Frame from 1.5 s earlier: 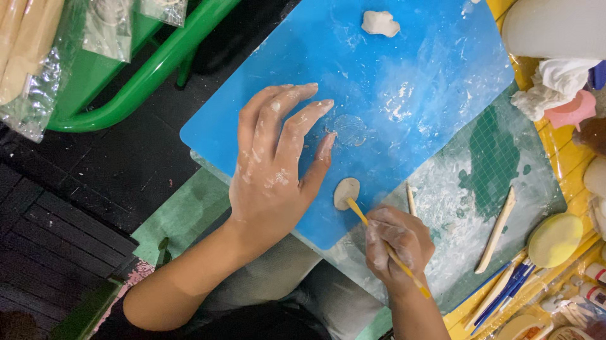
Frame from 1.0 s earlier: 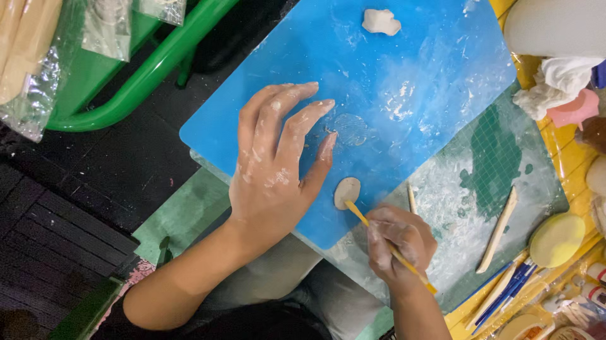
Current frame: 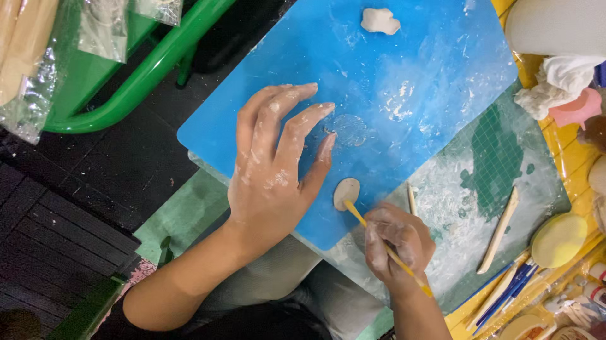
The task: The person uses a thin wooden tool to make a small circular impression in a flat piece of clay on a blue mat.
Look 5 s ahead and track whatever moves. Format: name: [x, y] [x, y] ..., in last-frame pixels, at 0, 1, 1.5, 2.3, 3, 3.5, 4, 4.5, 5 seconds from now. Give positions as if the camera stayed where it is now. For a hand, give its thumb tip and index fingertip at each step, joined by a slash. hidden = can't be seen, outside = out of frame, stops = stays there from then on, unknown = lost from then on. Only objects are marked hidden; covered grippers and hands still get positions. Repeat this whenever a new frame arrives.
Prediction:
thin yellow sculpting tool: [388, 248] [394, 245] [392, 250] [392, 252] [409, 204] [409, 198] [411, 192] [405, 190] [405, 190]
right hand: [369, 215]/[382, 224] [382, 217]/[391, 224] [374, 223]/[390, 223] [376, 225]/[388, 231] [391, 197]/[386, 197] [389, 187]/[384, 190] [389, 185]/[384, 188] [385, 183]/[381, 186] [383, 183]/[378, 189]

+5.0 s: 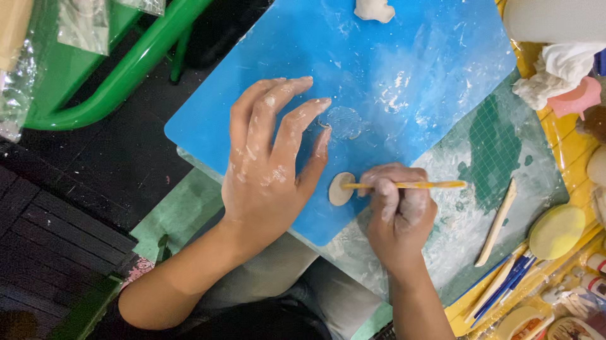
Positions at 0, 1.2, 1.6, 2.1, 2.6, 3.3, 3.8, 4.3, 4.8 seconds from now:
thin yellow sculpting tool: [404, 185] [397, 189] [399, 187] [406, 186] [407, 191] [407, 201] [391, 222] [385, 229] [382, 229]
right hand: [381, 178]/[377, 184] [381, 178]/[375, 183] [383, 178]/[378, 182] [383, 178]/[378, 181] [390, 181]/[385, 182] [386, 187]/[391, 191] [367, 194]/[382, 205] [366, 204]/[379, 214] [361, 205]/[380, 213]

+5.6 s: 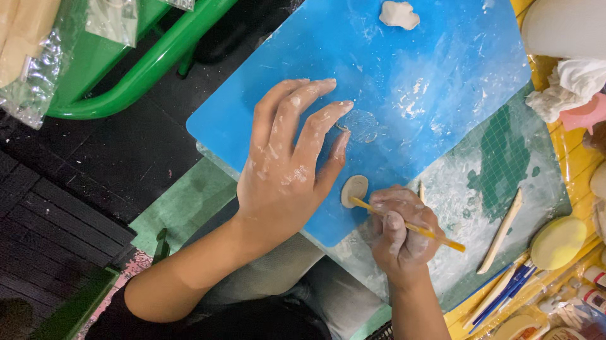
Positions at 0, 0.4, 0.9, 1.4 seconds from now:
thin yellow sculpting tool: [407, 225] [412, 219] [411, 212] [443, 215]
left hand: [343, 134]/[342, 109] [342, 134]/[341, 109] [342, 132]/[339, 109] [359, 156]/[363, 122]
right hand: [395, 208]/[390, 207] [401, 211]/[392, 201] [395, 202]/[388, 202] [431, 210]/[429, 197]

